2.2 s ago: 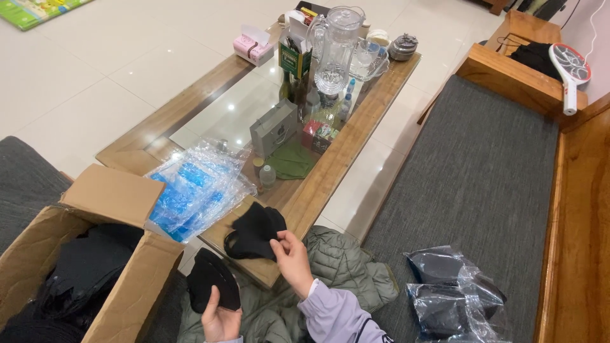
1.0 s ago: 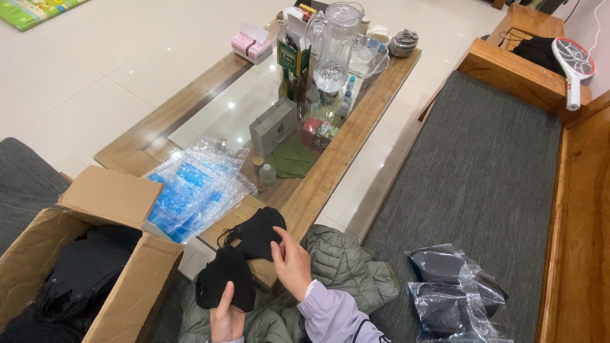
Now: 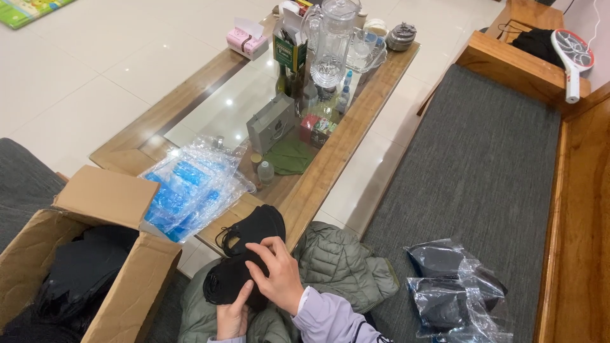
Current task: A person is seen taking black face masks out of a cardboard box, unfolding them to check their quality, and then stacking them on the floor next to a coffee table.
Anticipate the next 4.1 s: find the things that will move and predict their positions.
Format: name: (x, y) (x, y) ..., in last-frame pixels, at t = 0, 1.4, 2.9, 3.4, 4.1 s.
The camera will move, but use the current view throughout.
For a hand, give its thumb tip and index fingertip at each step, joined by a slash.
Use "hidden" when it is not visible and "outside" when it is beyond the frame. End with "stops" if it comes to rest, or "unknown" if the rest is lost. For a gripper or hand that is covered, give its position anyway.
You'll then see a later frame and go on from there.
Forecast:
stack of black face masks: (231, 281) (212, 283) (234, 283) (230, 283) (222, 284)
left hand: (249, 288)/(239, 270) (215, 292)/(221, 277) (251, 290)/(238, 270) (246, 288)/(239, 274) (234, 285)/(229, 268)
right hand: (251, 264)/(249, 247) (275, 242)/(277, 236) (252, 261)/(249, 249) (246, 273)/(249, 263) (253, 265)/(254, 260)

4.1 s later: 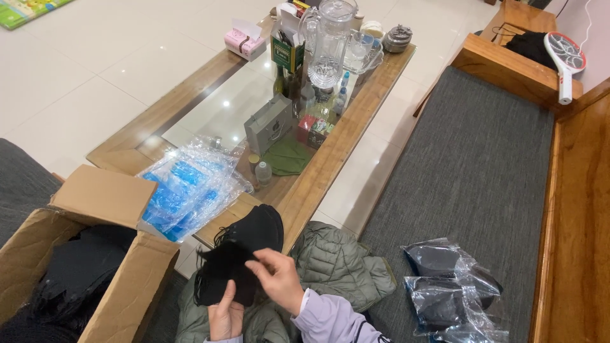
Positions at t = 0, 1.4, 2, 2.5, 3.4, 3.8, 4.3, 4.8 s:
stack of black face masks: (219, 284) (220, 279) (228, 281) (230, 281) (218, 283) (218, 283) (207, 280) (211, 280)
black face mask: (233, 262) (255, 235) (256, 229) (256, 229) (256, 229) (256, 229) hidden hidden
black face mask: hidden hidden hidden hidden (227, 264) (227, 261) (252, 237) (254, 235)
left hand: (231, 285)/(226, 268) (225, 286)/(231, 281) (238, 286)/(231, 268) (245, 287)/(233, 268) (228, 285)/(221, 269) (226, 285)/(229, 279) (209, 289)/(215, 275) (211, 287)/(218, 278)
right hand: (250, 266)/(251, 260) (271, 243)/(275, 226) (258, 248)/(255, 236) (247, 262)/(246, 245) (242, 279)/(239, 271) (250, 265)/(245, 260) (267, 245)/(270, 236) (268, 244)/(270, 225)

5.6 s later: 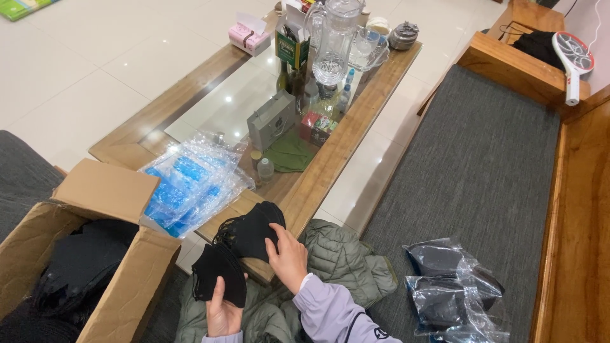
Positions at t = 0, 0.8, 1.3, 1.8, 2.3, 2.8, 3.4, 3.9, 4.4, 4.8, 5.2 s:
stack of black face masks: (219, 275) (229, 276) (234, 276) (218, 280) (221, 279) (213, 276) (217, 274) stops
black face mask: hidden hidden hidden (225, 268) (230, 261) (246, 239) (256, 234) stops
left hand: (220, 280)/(221, 264) (238, 281)/(229, 262) (247, 284)/(239, 265) (230, 280)/(224, 268) (239, 283)/(229, 264) (217, 283)/(227, 271) (223, 284)/(220, 267) (225, 284)/(228, 270) (225, 284)/(223, 267) (225, 285)/(224, 267) (225, 285)/(228, 268)
right hand: (269, 242)/(272, 225) (256, 245)/(254, 233) (249, 258)/(247, 245) (240, 276)/(239, 268) (248, 267)/(245, 260) (267, 243)/(269, 239) (270, 245)/(274, 234) (273, 244)/(278, 225) stops

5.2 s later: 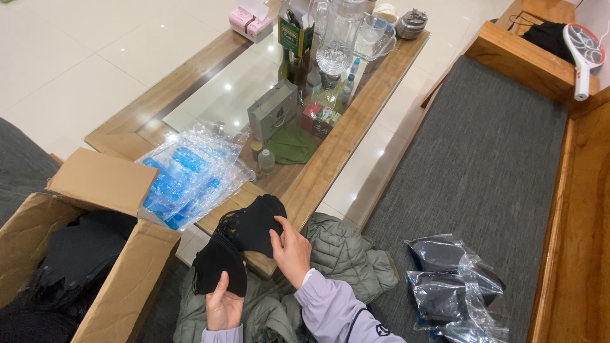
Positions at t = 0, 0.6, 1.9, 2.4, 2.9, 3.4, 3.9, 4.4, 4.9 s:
stack of black face masks: (219, 266) (223, 267) (223, 270) (209, 269) (222, 267) (226, 267) (230, 265) stops
black face mask: hidden hidden (231, 258) (253, 229) (256, 226) (256, 226) (258, 226) (261, 220) (261, 220)
left hand: (224, 276)/(227, 260) (229, 276)/(228, 262) (238, 274)/(230, 256) (211, 277)/(220, 263) (230, 277)/(227, 258) (231, 273)/(226, 256) (234, 272)/(231, 257) (243, 274)/(234, 254) (249, 273)/(240, 257)
right hand: (274, 234)/(277, 219) (275, 233)/(277, 219) (249, 264)/(248, 256) (273, 229)/(276, 224) (273, 232)/(278, 217) (270, 233)/(272, 219) (272, 232)/(273, 219) (251, 249)/(250, 234) (249, 255)/(248, 249)

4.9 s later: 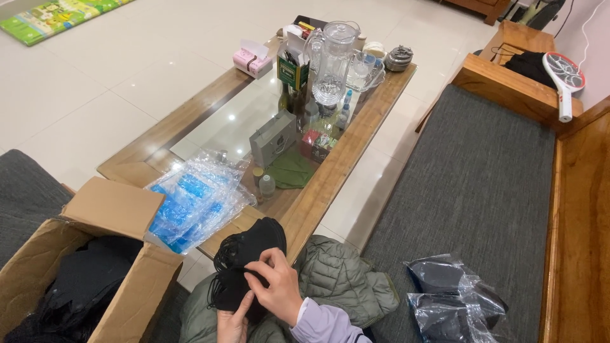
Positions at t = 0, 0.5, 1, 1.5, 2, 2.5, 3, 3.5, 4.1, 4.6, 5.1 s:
stack of black face masks: (235, 291) (220, 293) (220, 292) (217, 289) (226, 288) (233, 282) (236, 286) (239, 284) (239, 282) (232, 282) (230, 284)
black face mask: hidden (230, 277) (236, 263) (255, 250) (258, 245) (258, 246) (260, 246) (263, 247) (258, 244) stops
left hand: (250, 297)/(242, 280) (231, 293)/(229, 282) (226, 296)/(226, 282) (221, 298)/(218, 284) (231, 297)/(231, 280) (238, 289)/(235, 273) (241, 292)/(248, 280) (245, 289)/(252, 282) (250, 290)/(245, 274) (242, 285)/(249, 281) (243, 290)/(243, 292)
right hand: (250, 276)/(249, 270) (243, 293)/(241, 287) (259, 267)/(259, 261) (279, 255)/(281, 252) (273, 254)/(276, 237) (273, 256)/(274, 242) (273, 257)/(274, 242) (276, 257)/(277, 243) (247, 269)/(249, 253) (241, 287)/(241, 278) (249, 287)/(250, 280)

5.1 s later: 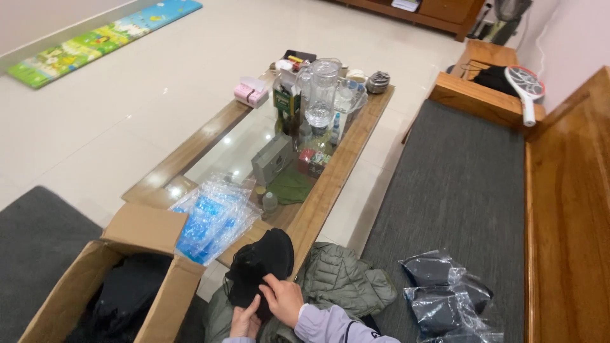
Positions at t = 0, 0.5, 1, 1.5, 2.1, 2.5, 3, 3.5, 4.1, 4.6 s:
stack of black face masks: (245, 291) (234, 306) (240, 300) (239, 294) (243, 295) (246, 295) (243, 297) (244, 296) (234, 298) (243, 297)
black face mask: (250, 277) (258, 259) (267, 256) (269, 253) (271, 253) (271, 248) (271, 248) (271, 248) hidden hidden
black face mask: hidden hidden hidden hidden hidden hidden hidden (250, 280) (263, 258) (266, 256)
left hand: (257, 295)/(257, 298) (239, 312)/(246, 298) (246, 306)/(254, 294) (247, 302)/(252, 288) (251, 303)/(258, 293) (258, 303)/(255, 291) (257, 296)/(263, 308) (255, 301)/(251, 287) (244, 303)/(250, 291) (253, 303)/(260, 295)
right hand: (264, 289)/(264, 283) (277, 267)/(277, 264) (281, 268)/(284, 244) (282, 268)/(281, 251) (283, 266)/(281, 250) (272, 267)/(269, 258) (265, 291)/(259, 274) (268, 284)/(268, 276) (283, 260)/(284, 257) (284, 265)/(285, 243)

